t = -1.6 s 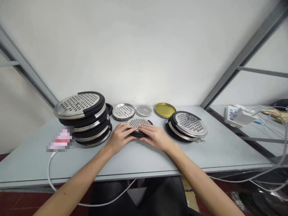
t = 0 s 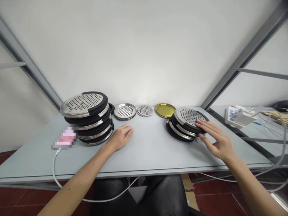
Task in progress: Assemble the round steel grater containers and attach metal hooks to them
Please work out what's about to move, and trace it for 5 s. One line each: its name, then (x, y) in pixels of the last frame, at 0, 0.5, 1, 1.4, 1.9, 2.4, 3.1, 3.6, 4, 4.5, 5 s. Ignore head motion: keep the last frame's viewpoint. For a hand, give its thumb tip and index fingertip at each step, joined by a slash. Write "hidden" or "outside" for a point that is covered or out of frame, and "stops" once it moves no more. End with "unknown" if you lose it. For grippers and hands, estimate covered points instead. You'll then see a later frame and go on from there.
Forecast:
round gold metal tray: (166, 110) (166, 110) (166, 110) (166, 110) (163, 111) (162, 109) (142, 123) (143, 130) stops
left hand: (133, 130)/(134, 132) (134, 131)/(136, 133) (133, 127)/(135, 127) (136, 121)/(139, 119) (136, 123)/(138, 121) (137, 124)/(139, 122) (134, 127)/(136, 125) (139, 139)/(139, 137) (138, 135)/(139, 131) (138, 133)/(140, 132) (139, 135)/(141, 131)
right hand: (199, 134)/(197, 125) (178, 134)/(174, 129) (141, 121)/(143, 112) (148, 115)/(154, 108) (156, 117)/(155, 111) (158, 111)/(154, 105) (145, 130)/(141, 128) (145, 124)/(144, 121) (145, 121)/(147, 116) (144, 122)/(146, 117) (142, 124)/(146, 116)

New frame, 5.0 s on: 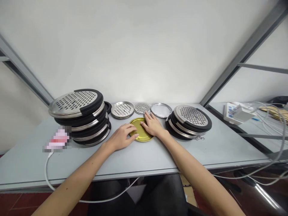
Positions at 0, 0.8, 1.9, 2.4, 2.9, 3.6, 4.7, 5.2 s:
flat perforated steel disc: (143, 108) (147, 102) (143, 112) (141, 119) (141, 121) (143, 124) (144, 126) (144, 129)
left hand: (137, 135)/(139, 131) (136, 134)/(138, 130) (135, 133)/(137, 130) (129, 126)/(129, 122) (128, 125)/(130, 125) (130, 127)/(132, 127) (134, 132)/(135, 132) (136, 137)/(136, 132)
right hand: (141, 122)/(144, 114) (151, 115)/(149, 106) (155, 112)/(151, 113) (154, 117)/(151, 117) (151, 121)/(150, 120) (154, 113)/(151, 112) (152, 121)/(151, 114) (152, 123)/(151, 116)

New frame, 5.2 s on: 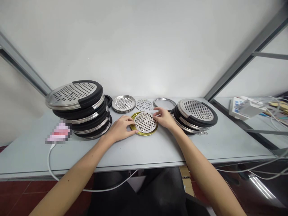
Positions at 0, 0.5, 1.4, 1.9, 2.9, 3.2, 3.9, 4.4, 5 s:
flat perforated steel disc: (145, 122) (145, 122) (145, 123) (144, 123) (144, 123) (144, 124) (143, 123) (142, 128) (142, 127)
left hand: (138, 131)/(137, 126) (138, 131)/(137, 127) (137, 129)/(137, 126) (136, 129)/(138, 125) (138, 134)/(137, 126) (138, 134)/(136, 126) (138, 135)/(136, 119) (139, 145)/(139, 116) (139, 143)/(139, 116)
right hand: (154, 117)/(153, 110) (154, 116)/(152, 109) (152, 114)/(150, 111) (147, 116)/(144, 113) (146, 117)/(144, 114) (146, 118)/(145, 114) (144, 123)/(142, 115) (147, 125)/(141, 114) (154, 121)/(149, 122)

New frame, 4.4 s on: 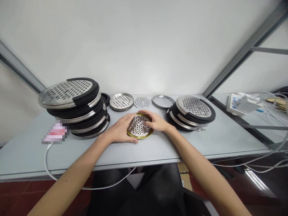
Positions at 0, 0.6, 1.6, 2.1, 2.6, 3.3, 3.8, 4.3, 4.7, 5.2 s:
left hand: (137, 143)/(137, 114) (138, 141)/(137, 114) (138, 140)/(138, 113) (140, 136)/(136, 112) (137, 127)/(135, 120) (138, 130)/(137, 114) (140, 138)/(138, 116) (139, 142)/(138, 114) stops
right hand: (146, 123)/(139, 112) (152, 119)/(148, 120) (149, 121)/(145, 122) (149, 118)/(145, 119) (151, 119)/(145, 118) (145, 117)/(143, 114) (143, 120)/(141, 114) (143, 119)/(140, 115) stops

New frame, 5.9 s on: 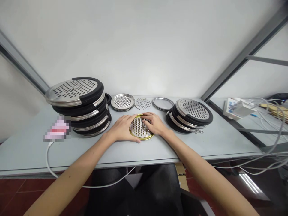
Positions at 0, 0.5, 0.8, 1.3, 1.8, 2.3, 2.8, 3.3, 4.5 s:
left hand: (140, 142)/(139, 115) (140, 142)/(140, 115) (140, 143)/(139, 115) (139, 143)/(140, 115) (139, 143)/(139, 116) (139, 143)/(139, 116) (139, 142)/(139, 115) (137, 133)/(136, 115) (134, 126)/(140, 116)
right hand: (143, 120)/(139, 118) (143, 121)/(138, 118) (142, 121)/(138, 118) (145, 119)/(141, 116) (143, 118)/(140, 117) (141, 119)/(139, 118) (142, 118)/(139, 117) (148, 112)/(145, 113) (149, 114)/(147, 111)

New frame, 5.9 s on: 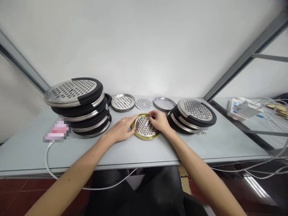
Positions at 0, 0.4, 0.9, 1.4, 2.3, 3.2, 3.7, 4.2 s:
round gold metal tray: (147, 127) (147, 127) (147, 126) (147, 127) (143, 125) (142, 126) stops
flat perforated steel disc: (146, 127) (146, 127) (147, 126) (146, 127) (143, 125) (142, 126) stops
left hand: (135, 128)/(140, 116) (135, 128)/(140, 116) (135, 128)/(141, 117) (135, 128)/(140, 120) (130, 124)/(136, 116) (137, 132)/(139, 121) (137, 131)/(140, 119) (132, 118)/(130, 111)

